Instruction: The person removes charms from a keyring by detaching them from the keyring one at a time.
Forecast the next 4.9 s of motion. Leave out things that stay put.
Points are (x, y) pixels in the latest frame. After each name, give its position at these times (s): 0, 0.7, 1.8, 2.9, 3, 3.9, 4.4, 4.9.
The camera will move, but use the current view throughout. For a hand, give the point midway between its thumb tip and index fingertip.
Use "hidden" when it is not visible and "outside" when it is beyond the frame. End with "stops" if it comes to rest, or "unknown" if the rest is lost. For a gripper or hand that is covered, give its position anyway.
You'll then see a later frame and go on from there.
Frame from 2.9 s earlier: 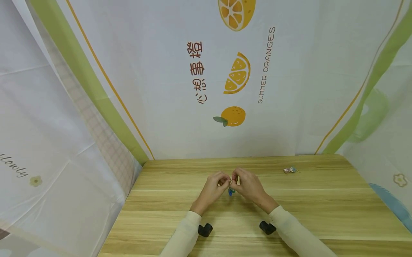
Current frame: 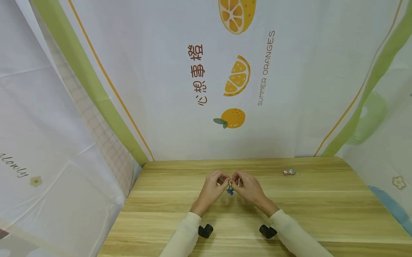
green charm: (229, 191) (228, 193) (230, 191) (232, 192) (233, 191) (233, 189) (237, 188) (246, 184)
blue charm: (231, 192) (231, 194) (232, 193) (230, 194) (230, 193) (225, 189) stops
right hand: (229, 183) (230, 184) (229, 183) (231, 184) (231, 184) (231, 183) (235, 181) (245, 176)

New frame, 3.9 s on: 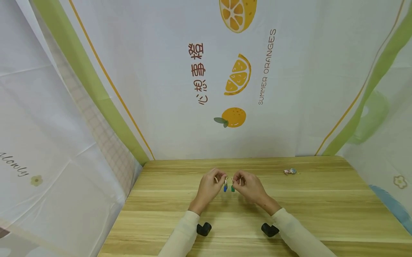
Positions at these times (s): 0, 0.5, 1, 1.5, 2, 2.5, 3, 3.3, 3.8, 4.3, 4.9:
green charm: (233, 188) (237, 187) (246, 183) (256, 178) (262, 172) (266, 168) (270, 166) (273, 166) (276, 168) (280, 168) (282, 168)
right hand: (231, 183) (235, 180) (245, 175) (255, 169) (262, 164) (267, 161) (271, 158) (274, 159) (281, 160) (287, 161) (293, 166)

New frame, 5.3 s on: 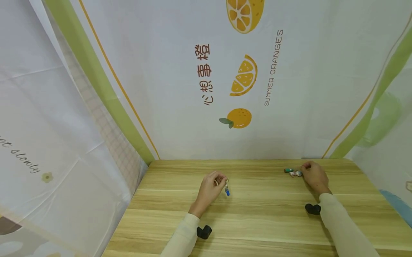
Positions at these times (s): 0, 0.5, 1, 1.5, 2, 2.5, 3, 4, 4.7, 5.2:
blue charm: (227, 192) (228, 191) (228, 191) (229, 191) (230, 190) (232, 190) stops
right hand: (301, 168) (295, 167) (278, 166) (252, 171) (232, 180) (228, 182) (230, 179) stops

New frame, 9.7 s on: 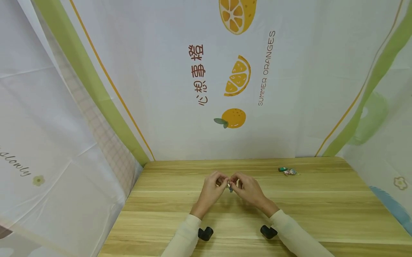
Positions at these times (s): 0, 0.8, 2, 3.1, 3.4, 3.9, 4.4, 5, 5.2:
blue charm: (230, 188) (231, 189) (231, 187) (232, 184) (229, 183) (231, 180) (231, 181) (230, 182) (234, 183)

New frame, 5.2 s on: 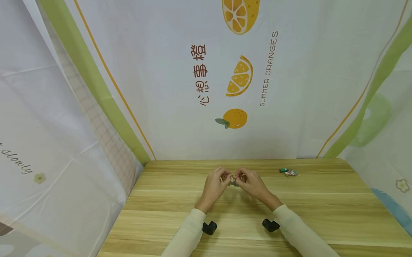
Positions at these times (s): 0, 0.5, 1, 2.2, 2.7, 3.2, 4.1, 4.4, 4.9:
blue charm: (235, 183) (233, 182) (232, 180) (242, 179) (256, 177) (268, 176) (282, 180) (286, 182) (289, 182)
metal keyring with small key: (232, 178) (232, 177) (230, 178) (225, 177) (222, 177) (219, 177) (212, 179) (209, 181) (206, 182)
left hand: (228, 176) (229, 176) (228, 176) (223, 173) (219, 171) (215, 171) (207, 174) (204, 175) (200, 178)
right hand: (232, 179) (231, 178) (232, 179) (243, 173) (256, 171) (269, 169) (284, 173) (289, 174) (295, 174)

